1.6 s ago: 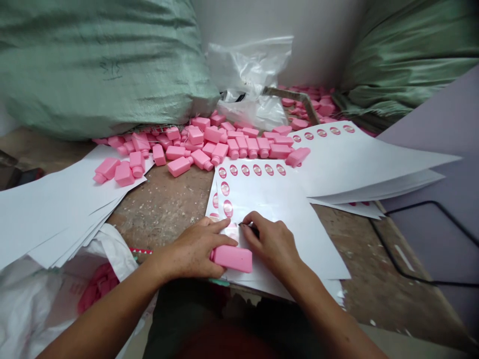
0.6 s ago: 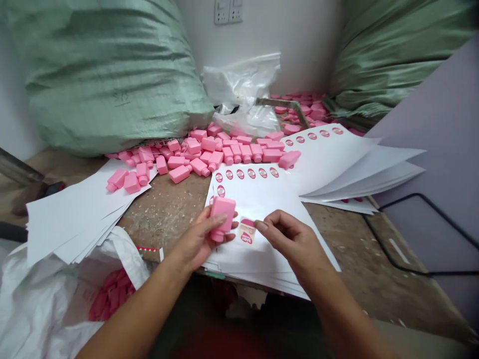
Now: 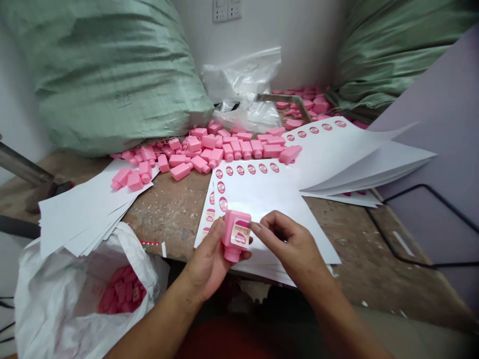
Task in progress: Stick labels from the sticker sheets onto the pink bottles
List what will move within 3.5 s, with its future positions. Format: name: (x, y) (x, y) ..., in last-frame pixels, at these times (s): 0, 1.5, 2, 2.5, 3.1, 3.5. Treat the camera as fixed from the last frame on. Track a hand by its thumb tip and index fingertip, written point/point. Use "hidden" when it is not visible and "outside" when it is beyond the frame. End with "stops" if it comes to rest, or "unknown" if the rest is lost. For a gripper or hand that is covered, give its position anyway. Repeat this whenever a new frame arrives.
pink bottle: (181, 172) (181, 172) (182, 168) (175, 200) (214, 231) (195, 229)
black pen-like tool: hidden (263, 222) (252, 223) (278, 221) (260, 269) (251, 270)
left hand: (224, 217)/(238, 217) (112, 274)/(115, 236) (185, 177)/(178, 165) (173, 190)/(176, 187) (220, 241)/(217, 223) (209, 233)/(207, 222)
right hand: (253, 224)/(267, 238) (247, 220)/(255, 221) (243, 218)/(242, 221) (259, 219)/(263, 214) (253, 266)/(246, 253) (250, 262)/(239, 259)

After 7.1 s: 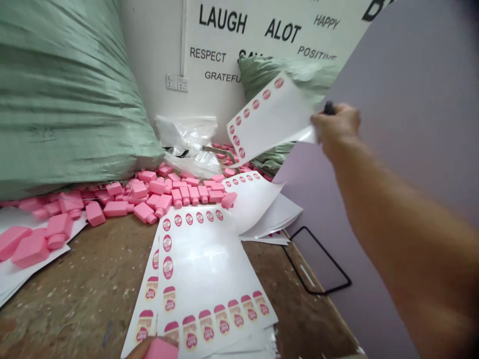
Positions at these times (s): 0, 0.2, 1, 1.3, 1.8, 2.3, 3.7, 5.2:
pink bottle: hidden hidden (147, 329) (179, 334) outside outside (192, 351) hidden
black pen-like tool: (329, 110) (309, 161) (245, 227) (228, 318) (222, 314) (222, 312) hidden (217, 302)
white sticker sheet: (275, 120) (265, 177) (260, 209) stops
pink and cream label: (208, 326) (208, 326) (208, 326) (208, 326) (208, 326) (208, 326) (197, 353) hidden
right hand: (310, 124)/(316, 126) (295, 165)/(300, 163) (241, 228)/(241, 231) (221, 317)/(217, 318) (218, 310)/(216, 313) (216, 310)/(214, 312) (207, 323)/(221, 342) (213, 307)/(212, 306)

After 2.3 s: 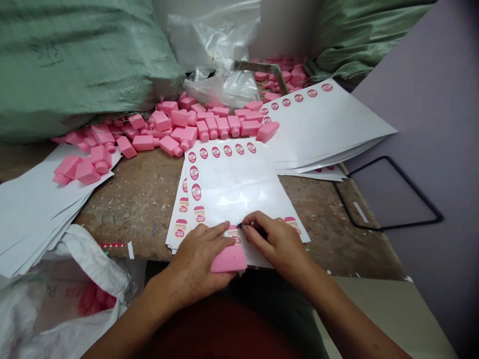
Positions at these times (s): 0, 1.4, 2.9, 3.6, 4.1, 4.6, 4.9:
pink bottle: (228, 259) (224, 247) hidden hidden hidden hidden hidden
pink bottle: (101, 159) (101, 159) (97, 157) (209, 252) stops
black pen-like tool: (253, 228) hidden (249, 219) (239, 231) stops
pink and cream label: (233, 236) (229, 249) hidden hidden hidden hidden hidden
left hand: (229, 273)/(237, 241) (201, 212)/(228, 216) (101, 157)/(90, 153) (201, 266)/(219, 238) (202, 265)/(220, 238) (198, 264)/(218, 238) (198, 266)/(216, 238)
right hand: (247, 227)/(244, 228) (239, 230)/(254, 246) (244, 222)/(243, 222) (233, 228)/(233, 230) stops

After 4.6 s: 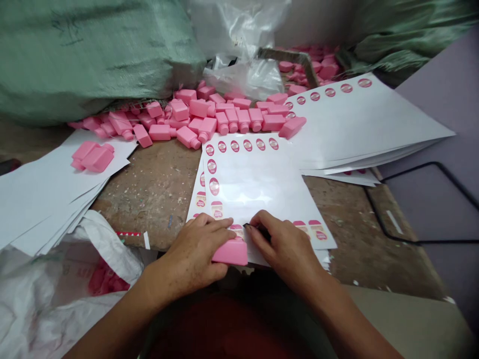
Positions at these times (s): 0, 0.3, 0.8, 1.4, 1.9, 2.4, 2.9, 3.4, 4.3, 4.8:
pink bottle: (231, 252) (227, 252) (222, 270) (231, 254) (238, 256) (237, 257) (178, 294) hidden hidden hidden
pink bottle: (99, 158) (99, 158) (99, 158) (99, 158) (99, 158) (99, 158) (99, 158) (99, 162) (161, 189) (199, 214)
black pen-like tool: (259, 230) (262, 229) hidden hidden hidden (287, 231) (277, 231) (263, 229) (246, 226) (248, 226)
pink and cream label: (237, 232) (237, 232) (238, 235) (253, 257) (245, 253) (239, 252) (186, 267) hidden hidden hidden
left hand: (217, 261)/(238, 236) (217, 263)/(235, 236) (211, 281)/(231, 257) (226, 235)/(241, 222) (211, 226)/(244, 224) (253, 262)/(245, 230) (184, 304)/(185, 246) (82, 165)/(77, 159) (138, 183)/(151, 177) (196, 229)/(217, 199)
right hand: (250, 226)/(253, 231) (254, 225)/(255, 230) (246, 224)/(262, 234) (265, 237)/(282, 256) (258, 235)/(276, 253) (272, 228)/(282, 239) (257, 228)/(270, 226) unknown

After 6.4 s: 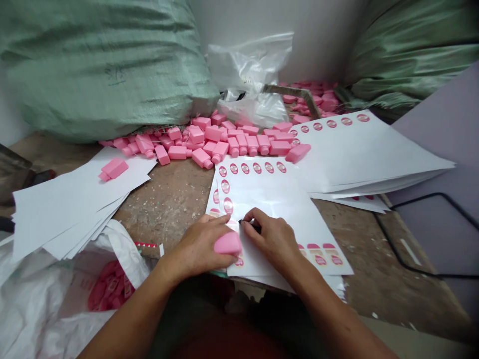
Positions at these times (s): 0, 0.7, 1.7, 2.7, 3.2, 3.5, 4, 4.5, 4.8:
pink bottle: (228, 244) (217, 214) (236, 257) (237, 270) (71, 318) hidden hidden hidden hidden
pink bottle: (114, 170) (114, 170) (114, 170) (114, 170) (114, 170) (115, 168) (205, 206) (220, 217) (221, 218)
black pen-like tool: (252, 225) hidden hidden (275, 234) (275, 231) (275, 228) (256, 251) stops
pink and cream label: (233, 225) (248, 226) (241, 258) (240, 267) hidden hidden hidden hidden hidden
left hand: (236, 256)/(235, 233) (228, 220)/(223, 213) (217, 218)/(238, 220) (261, 297)/(239, 231) (110, 231)/(93, 200) (117, 168)/(110, 161) (209, 205)/(212, 197) (231, 219)/(223, 202) (232, 219)/(225, 204)
right hand: (247, 221)/(246, 223) (256, 218)/(271, 233) (248, 239)/(268, 256) (252, 234)/(271, 242) (256, 231)/(264, 232) (268, 231)/(267, 237) (250, 248)/(248, 249) stops

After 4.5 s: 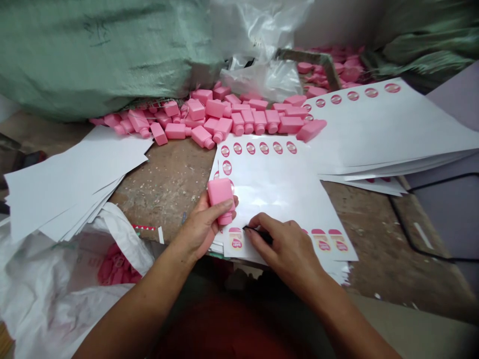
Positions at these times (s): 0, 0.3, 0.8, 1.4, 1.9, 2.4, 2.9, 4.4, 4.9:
pink bottle: (222, 199) (222, 200) (221, 201) (220, 199) (218, 199) (246, 228) (248, 236) (45, 307) hidden
black pen-like tool: (260, 233) (258, 233) (260, 232) (260, 234) (258, 234) hidden hidden (278, 218) (334, 225)
pink and cream label: (236, 238) (236, 238) (236, 238) (236, 238) (234, 240) (254, 233) (252, 234) hidden hidden
left hand: (233, 201)/(224, 183) (234, 201)/(226, 185) (234, 202)/(224, 183) (232, 201)/(226, 186) (224, 194)/(225, 188) (237, 205)/(249, 204) (227, 201)/(255, 203) (91, 235)/(86, 199) (163, 130)/(167, 132)
right hand: (251, 229)/(251, 232) (251, 227)/(252, 232) (252, 229)/(252, 231) (250, 230)/(251, 231) (243, 228)/(257, 236) (265, 216)/(286, 234) (264, 217)/(286, 235) (257, 218)/(262, 211) (314, 221)/(313, 223)

